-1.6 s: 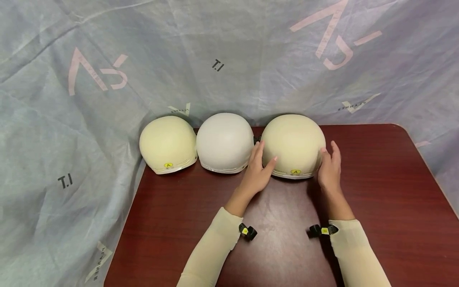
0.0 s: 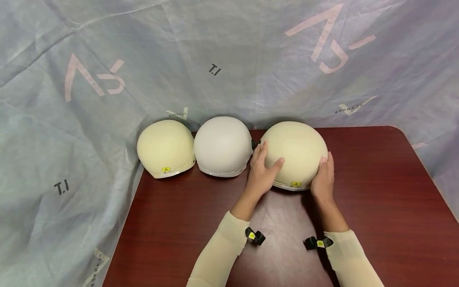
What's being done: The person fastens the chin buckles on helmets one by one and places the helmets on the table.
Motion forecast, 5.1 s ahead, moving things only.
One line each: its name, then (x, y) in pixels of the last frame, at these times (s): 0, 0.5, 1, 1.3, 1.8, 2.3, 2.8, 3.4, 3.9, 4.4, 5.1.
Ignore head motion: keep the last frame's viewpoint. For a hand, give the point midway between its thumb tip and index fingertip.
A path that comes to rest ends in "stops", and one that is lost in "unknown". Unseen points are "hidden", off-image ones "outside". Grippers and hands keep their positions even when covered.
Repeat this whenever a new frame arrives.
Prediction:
left hand: (276, 148) (283, 152) (274, 152) (265, 148) (272, 151) (273, 150) (275, 153) (277, 155) (285, 159) (294, 167) (298, 175)
right hand: (330, 154) (329, 160) (332, 164) (333, 166) (332, 165) (332, 166) (333, 169) (327, 169) (324, 172) (322, 172) (320, 174)

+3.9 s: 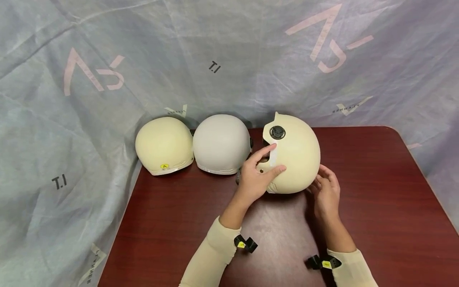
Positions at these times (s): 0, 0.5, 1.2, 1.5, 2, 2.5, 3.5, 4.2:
left hand: (283, 156) (292, 164) (296, 172) (299, 173) (296, 175) (298, 177) (307, 181) (300, 186)

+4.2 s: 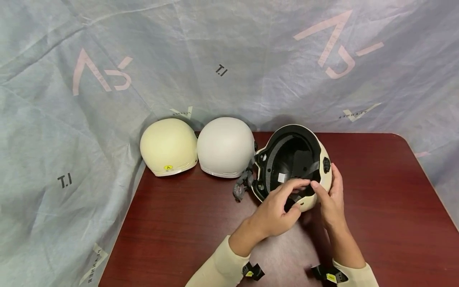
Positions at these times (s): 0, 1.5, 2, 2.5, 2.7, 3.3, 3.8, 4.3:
cream helmet with chin strap: (293, 168) (297, 174) (297, 176) (296, 176) (295, 176) (295, 176) (292, 179) (292, 180)
left hand: (305, 193) (264, 180) (266, 182) (266, 190) (265, 190) (256, 170) (258, 157) (262, 153)

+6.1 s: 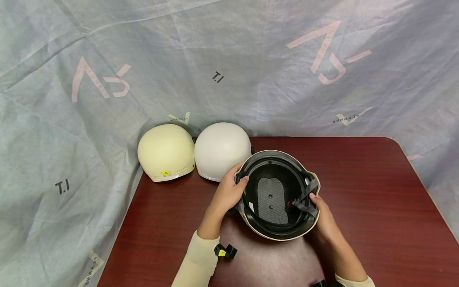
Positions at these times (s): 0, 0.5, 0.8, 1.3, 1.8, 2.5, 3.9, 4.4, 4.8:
left hand: (249, 168) (248, 172) (248, 174) (247, 177) (248, 177) (251, 178) (232, 195) (233, 210) (230, 208)
right hand: (308, 189) (308, 185) (312, 187) (319, 182) (303, 190) (291, 207) (292, 194) (292, 188) (294, 180)

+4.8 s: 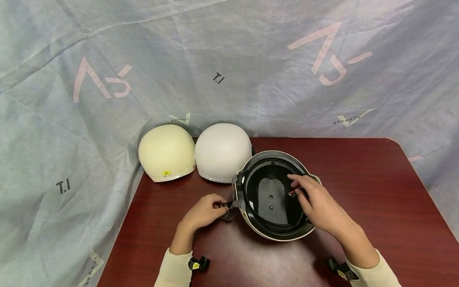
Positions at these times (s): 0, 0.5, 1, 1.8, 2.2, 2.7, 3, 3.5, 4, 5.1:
left hand: (230, 209) (224, 199) (224, 198) (222, 191) (219, 192) (214, 188) (214, 186) (220, 184) (219, 185) unknown
right hand: (294, 181) (290, 193) (295, 198) (290, 188) (291, 192) (292, 195) (292, 191) (295, 185) (301, 180) unknown

